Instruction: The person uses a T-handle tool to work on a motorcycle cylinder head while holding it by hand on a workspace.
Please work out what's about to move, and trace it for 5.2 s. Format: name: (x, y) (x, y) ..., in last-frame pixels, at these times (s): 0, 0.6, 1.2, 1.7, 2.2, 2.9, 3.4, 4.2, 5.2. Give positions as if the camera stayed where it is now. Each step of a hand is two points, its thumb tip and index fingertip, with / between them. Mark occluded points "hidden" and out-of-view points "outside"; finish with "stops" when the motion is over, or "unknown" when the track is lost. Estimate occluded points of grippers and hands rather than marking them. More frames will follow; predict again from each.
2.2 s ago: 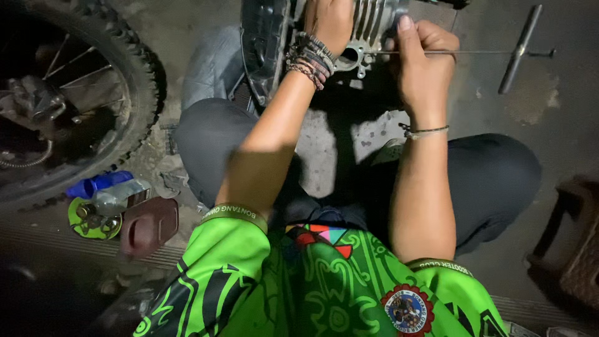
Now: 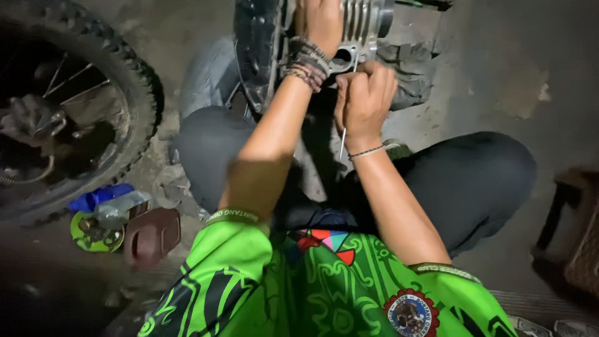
finned metal motorcycle cylinder: hidden hidden hidden (354, 28) (346, 35) (399, 83) (390, 81) (351, 37) (343, 35)
metal T-handle tool: (347, 117) (346, 115) (355, 135) (444, 120) (471, 127) (507, 130) (531, 121) (498, 135) (385, 131)
right hand: (339, 79)/(348, 82) (336, 80)/(348, 91) (346, 77)/(357, 88) (419, 65)/(425, 82) (443, 59)/(442, 72) (500, 37)/(467, 15) (537, 33)/(502, 25) (505, 56)/(451, 39) (358, 82)/(360, 83)

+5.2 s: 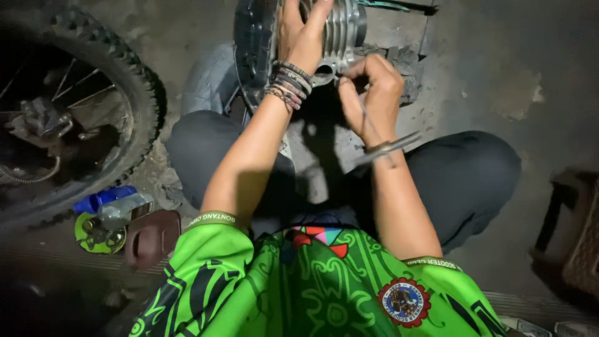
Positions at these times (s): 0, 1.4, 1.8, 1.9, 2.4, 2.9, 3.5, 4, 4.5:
finned metal motorcycle cylinder: (335, 36) (320, 36) (291, 30) (290, 30) (275, 29) (285, 25) (289, 24) (290, 24) (293, 31)
metal T-handle tool: (372, 124) (380, 1) stops
teal-handled toothbrush: (379, 4) (379, 4) (379, 4) (379, 4) (379, 4) (375, 11) (371, 18) (374, 44) (377, 43)
left hand: (324, 1)/outside (302, 1)/outside outside outside outside outside outside outside outside
right hand: (348, 79)/(350, 80) (404, 3)/(425, 8) (398, 2)/(410, 15) outside/(406, 16) outside unknown

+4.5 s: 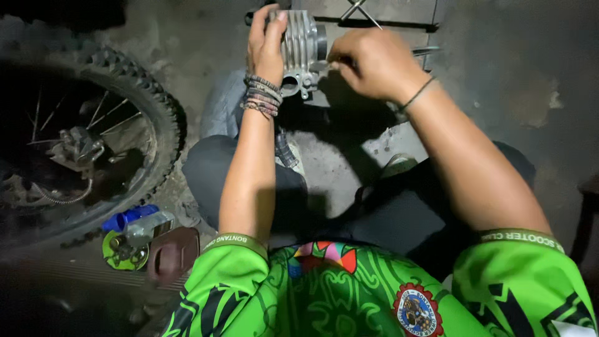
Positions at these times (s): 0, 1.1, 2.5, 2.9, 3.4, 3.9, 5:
finned metal motorcycle cylinder: (299, 51) (298, 48) (298, 47) (298, 42) (295, 42) (301, 44) (319, 47)
teal-handled toothbrush: (376, 59) (385, 72) (376, 62) (370, 69) (369, 64) (366, 59) (484, 11)
left hand: (279, 19)/(279, 4) (277, 15)/(275, 5) (276, 14)/(275, 8) (273, 13)/(277, 14) (269, 12)/(276, 13) (281, 14)/(276, 3) (309, 14)/(283, 3)
right hand: (337, 63)/(339, 62) (343, 82)/(345, 83) (338, 81)/(344, 74) (341, 85)/(346, 83) (338, 77)/(334, 75) (338, 54)/(339, 55) (355, 62)/(358, 53)

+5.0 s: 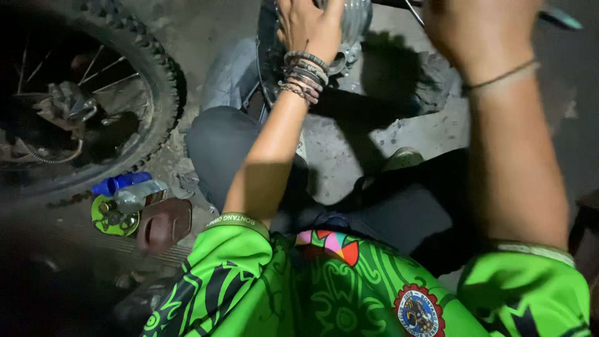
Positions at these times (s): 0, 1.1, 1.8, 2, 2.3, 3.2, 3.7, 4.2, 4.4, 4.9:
finned metal motorcycle cylinder: (344, 28) (315, 23) (325, 31) (328, 31) (328, 29) (324, 22) (324, 23) (326, 23) (327, 22) (331, 23)
teal-handled toothbrush: (533, 9) (383, 57) (416, 24) (434, 9) (416, 12) (401, 54) (399, 61) (409, 61) (394, 64) (410, 52)
right hand: (382, 49)/(386, 40) (350, 56)/(356, 62) (368, 7)/(372, 13) outside outside (375, 54)/(369, 50) (359, 53)/(366, 55) (369, 63)/(377, 63) (355, 57)/(365, 64) (376, 47)/(387, 57)

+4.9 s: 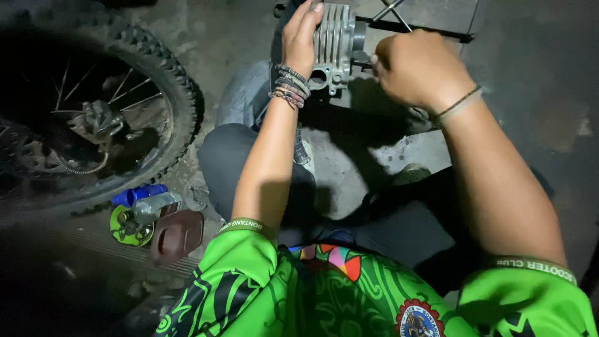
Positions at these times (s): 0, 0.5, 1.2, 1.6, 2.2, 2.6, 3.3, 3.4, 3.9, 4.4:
teal-handled toothbrush: (407, 70) (387, 94) (398, 97) (420, 100) (404, 96) (391, 107) (390, 88) (393, 83) (435, 70) (404, 77)
right hand: (375, 66)/(386, 75) (356, 91)/(366, 94) (356, 95)/(364, 103) (364, 96)/(369, 105) (361, 100)/(367, 112) (357, 109)/(359, 117) (354, 81)/(362, 99) (349, 78)/(353, 98) (384, 73)/(391, 74) (425, 52)/(430, 48)

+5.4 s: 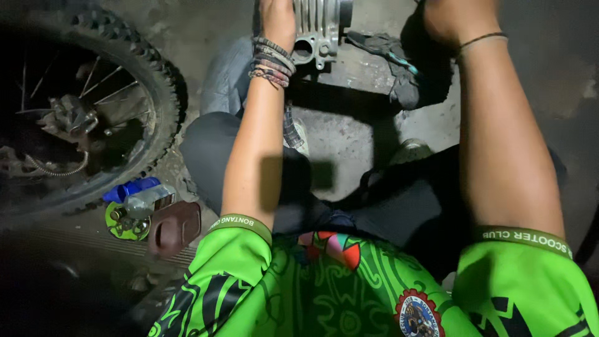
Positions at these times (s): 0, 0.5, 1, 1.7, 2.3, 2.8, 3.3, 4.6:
finned metal motorcycle cylinder: hidden hidden (314, 22) (317, 13) (316, 9) (315, 12) (318, 15) (317, 8)
metal T-handle tool: hidden hidden (407, 69) (359, 74) (330, 91) (342, 89) (337, 99) (339, 97)

